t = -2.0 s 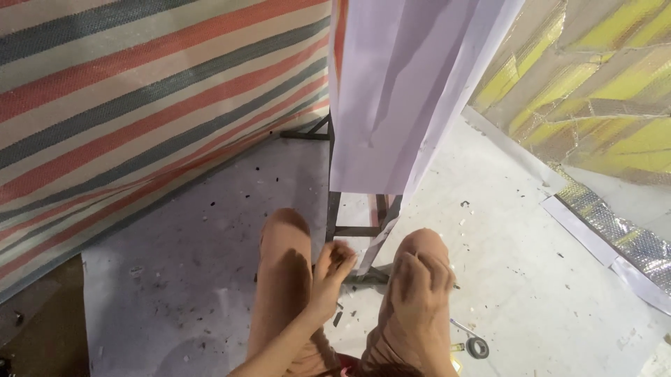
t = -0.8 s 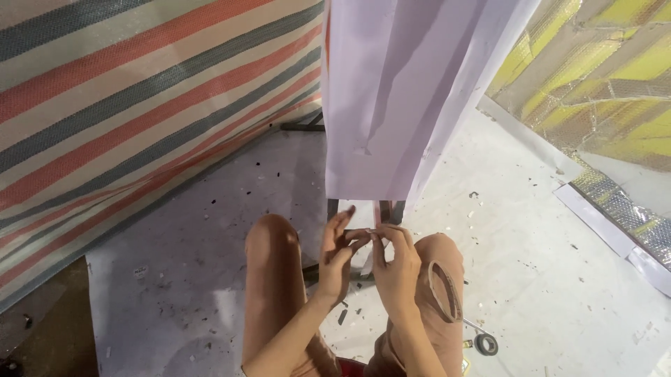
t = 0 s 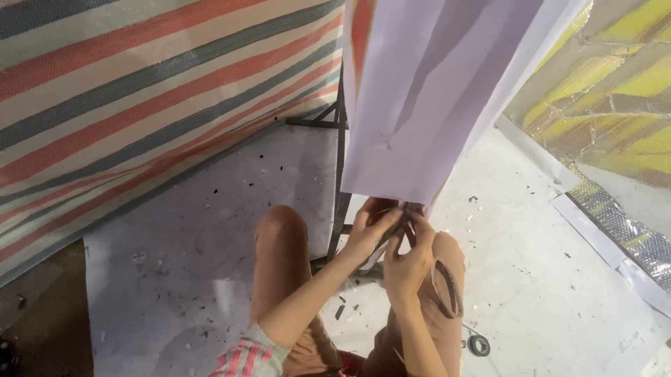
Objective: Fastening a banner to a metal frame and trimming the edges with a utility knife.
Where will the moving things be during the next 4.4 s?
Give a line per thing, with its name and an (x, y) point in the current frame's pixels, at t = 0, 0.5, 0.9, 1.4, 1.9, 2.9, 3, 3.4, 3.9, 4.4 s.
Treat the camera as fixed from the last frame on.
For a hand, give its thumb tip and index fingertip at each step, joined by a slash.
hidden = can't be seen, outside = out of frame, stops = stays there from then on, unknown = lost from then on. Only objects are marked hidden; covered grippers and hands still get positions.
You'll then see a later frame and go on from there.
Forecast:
white banner sheet: (417, 103) (423, 107) (420, 107) (430, 95) (441, 87) (428, 98) stops
left hand: (400, 213)/(396, 199) (400, 210)/(400, 215) (388, 205)/(381, 219) (388, 193)/(388, 196) (381, 200)/(385, 188) (381, 213)/(385, 198) (380, 215)/(385, 198) (388, 216)/(388, 198) (379, 214)/(378, 201) (385, 212)/(382, 205)
right hand: (403, 231)/(416, 216) (415, 233)/(419, 226) (415, 229)/(413, 232) (426, 201)/(421, 201) (401, 196)/(401, 201) (392, 206)/(397, 206) (392, 207)/(397, 205) (390, 208)/(397, 204) (388, 204)/(437, 192) (403, 212)/(412, 206)

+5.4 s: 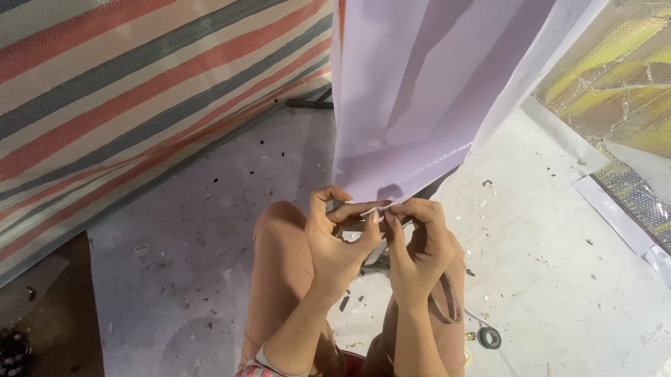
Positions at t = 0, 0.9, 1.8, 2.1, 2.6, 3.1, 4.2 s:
white banner sheet: (421, 96) (436, 55) (437, 55) (433, 59) stops
left hand: (377, 220)/(347, 201) (374, 225)/(369, 201) (373, 227)/(376, 195) (375, 232)/(371, 187) (366, 235)/(371, 202) (368, 232)/(360, 199) (369, 228)/(348, 208)
right hand: (391, 211)/(394, 210) (391, 217)/(397, 211) (393, 217)/(400, 212) (391, 217)/(399, 211) (388, 218)/(397, 214) (384, 219)/(392, 213) (383, 221)/(383, 221)

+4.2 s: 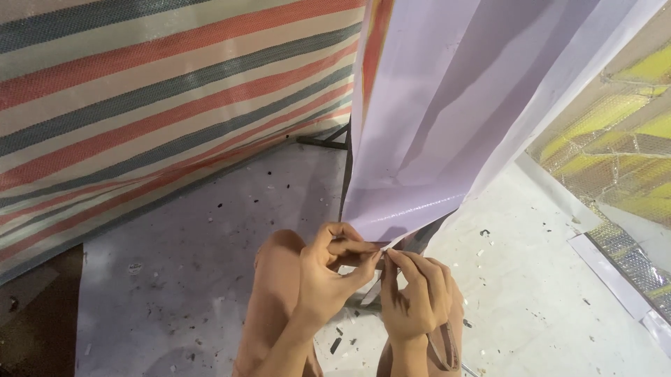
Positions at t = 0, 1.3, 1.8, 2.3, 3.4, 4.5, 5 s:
left hand: (379, 260)/(360, 239) (379, 265)/(363, 251) (379, 265)/(363, 251) (380, 267)/(364, 252) (381, 267)/(363, 246) (379, 265)/(356, 247) (381, 268)/(361, 254)

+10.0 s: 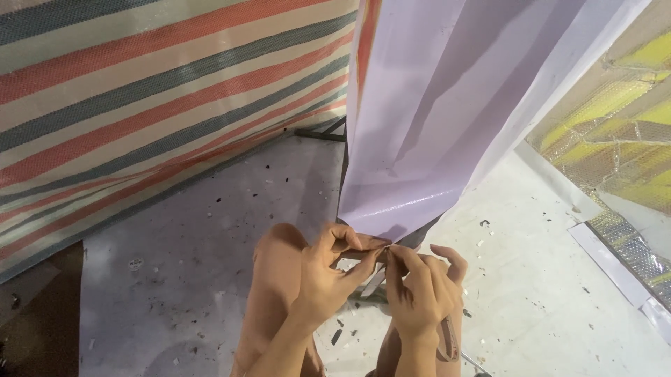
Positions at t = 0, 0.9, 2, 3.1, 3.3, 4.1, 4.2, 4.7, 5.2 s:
left hand: (377, 260)/(355, 247) (376, 260)/(349, 245) (380, 265)/(353, 263) (381, 269)/(355, 262) (380, 260)/(348, 255) (376, 259)/(354, 262) (381, 266)/(355, 264) (383, 265)/(354, 259) (382, 262)/(361, 241)
right hand: (395, 250)/(395, 249) (391, 254)/(398, 249) (396, 254)/(400, 247) (394, 256)/(402, 249) (397, 252)/(402, 248) (391, 251)/(395, 247) (393, 252)/(398, 251) (390, 263)/(395, 251) (389, 273)/(399, 252)

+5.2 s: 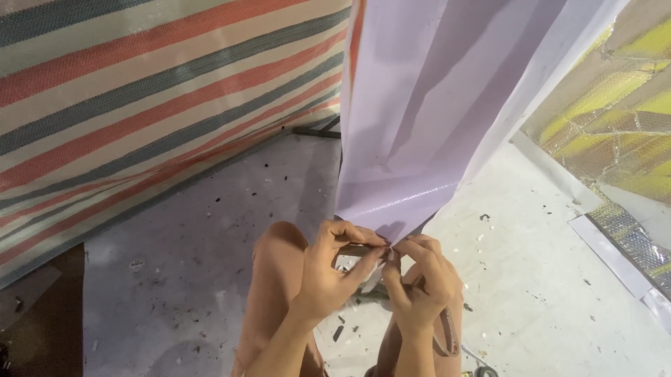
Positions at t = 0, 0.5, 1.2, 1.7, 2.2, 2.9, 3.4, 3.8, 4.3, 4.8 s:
white banner sheet: (432, 111) (431, 111) (433, 117) (428, 123) stops
left hand: (380, 257)/(359, 237) (368, 252)/(347, 233) (380, 271)/(380, 244) (389, 277)/(403, 269) (391, 246)/(400, 243) (415, 232)/(413, 229) (415, 223)/(414, 222) (416, 220)/(416, 223) (422, 225)/(417, 221) (426, 223)/(419, 225)
right hand: (388, 268)/(397, 247) (397, 270)/(404, 252) (397, 236)/(454, 230) (435, 245)/(450, 228) (443, 243)/(450, 231) (447, 241)/(455, 233) (446, 242)/(454, 233) stops

